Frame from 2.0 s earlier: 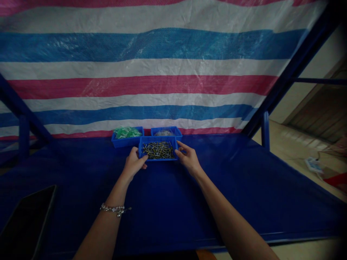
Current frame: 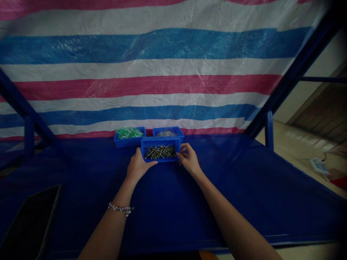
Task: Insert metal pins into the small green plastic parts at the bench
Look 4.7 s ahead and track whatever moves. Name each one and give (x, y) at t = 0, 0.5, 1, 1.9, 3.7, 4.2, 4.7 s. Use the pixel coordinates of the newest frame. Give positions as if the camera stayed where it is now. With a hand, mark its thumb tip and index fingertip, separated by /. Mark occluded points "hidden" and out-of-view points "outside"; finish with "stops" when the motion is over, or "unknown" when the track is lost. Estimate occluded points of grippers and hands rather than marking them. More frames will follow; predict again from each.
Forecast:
blue plastic bin: (160, 149) (160, 151) (161, 149) (163, 147) (166, 152) (167, 152) (171, 149)
pile of loose metal pins: (160, 152) (160, 154) (161, 154) (164, 156) (165, 169) (168, 168) (168, 168)
left hand: (157, 161)/(145, 150) (157, 162)/(144, 151) (154, 163)/(148, 152) (154, 155)/(147, 154) (149, 160)/(151, 159) (149, 159)/(150, 156) (144, 153)/(148, 149)

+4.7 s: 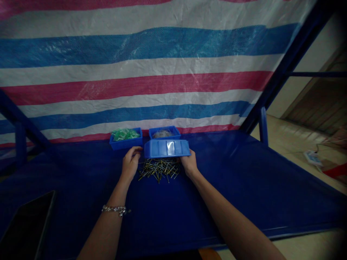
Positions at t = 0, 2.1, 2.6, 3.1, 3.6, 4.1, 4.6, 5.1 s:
blue plastic bin: (167, 149) (198, 141) (198, 139) (202, 141) stops
pile of loose metal pins: (159, 170) (159, 170) (159, 170) (162, 169) (168, 171) (177, 168) (176, 169) (163, 170)
left hand: (140, 155)/(144, 150) (152, 158)/(156, 156) (152, 157)/(156, 156) (153, 156)/(157, 153) (161, 155)/(157, 144) unknown
right hand: (179, 152)/(179, 153) (205, 144)/(220, 140) (204, 144)/(205, 137) (164, 156)/(161, 154) (168, 150)/(165, 143) (180, 144)/(175, 142) (176, 145)/(174, 141) (171, 147)/(168, 139)

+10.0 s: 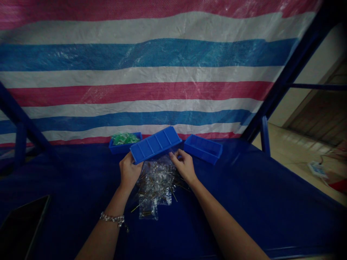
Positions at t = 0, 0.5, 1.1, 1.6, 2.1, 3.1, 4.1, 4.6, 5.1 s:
blue plastic bin: (156, 144) (152, 136) (162, 142) (160, 140) (163, 139) stops
blue plastic bin: (124, 144) (124, 144) (124, 144) (124, 144) (125, 143) (154, 146) (150, 147) (153, 147) (153, 149)
bags of green plastic parts: (125, 139) (125, 139) (125, 139) (125, 139) (123, 139) (151, 146) (152, 159) (152, 176) (151, 180)
left hand: (143, 158)/(142, 156) (147, 156)/(141, 149) (135, 150)/(133, 149) (130, 151)/(128, 149) (122, 153)/(121, 152) (133, 148)/(136, 151) unknown
right hand: (170, 155)/(174, 161) (174, 149)/(176, 149) (173, 141)/(174, 143) (167, 139)/(169, 142) (135, 141)/(137, 142) (173, 154)/(175, 154) (170, 160)/(172, 162) unknown

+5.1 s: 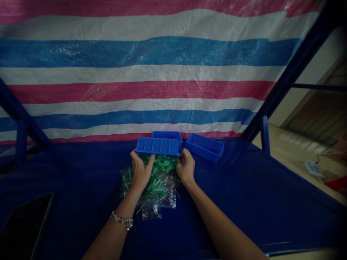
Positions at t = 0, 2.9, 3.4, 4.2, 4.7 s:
blue plastic bin: (157, 147) hidden (126, 140) (122, 142) (122, 142)
left hand: (154, 156)/(141, 149) (152, 157)/(154, 161) (151, 158)/(153, 162) (148, 155)/(152, 155) (147, 154)/(151, 155)

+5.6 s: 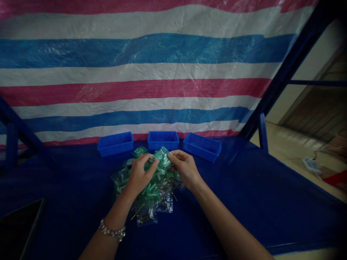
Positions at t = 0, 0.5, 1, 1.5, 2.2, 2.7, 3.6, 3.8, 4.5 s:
left hand: (157, 161)/(157, 160) (150, 155)/(148, 156) (137, 150)/(136, 152) (149, 154)/(147, 155) (154, 158)/(159, 155) (156, 161)/(160, 159) (154, 159)/(151, 149) (153, 159)/(149, 147) (158, 166)/(152, 159)
right hand: (169, 155)/(169, 156) (171, 153)/(170, 153) (173, 153)/(172, 152) (171, 151)/(165, 152) (174, 149)/(168, 149) (166, 159)/(166, 149) (175, 152)/(174, 148) (175, 153)/(174, 149) (167, 163)/(167, 159)

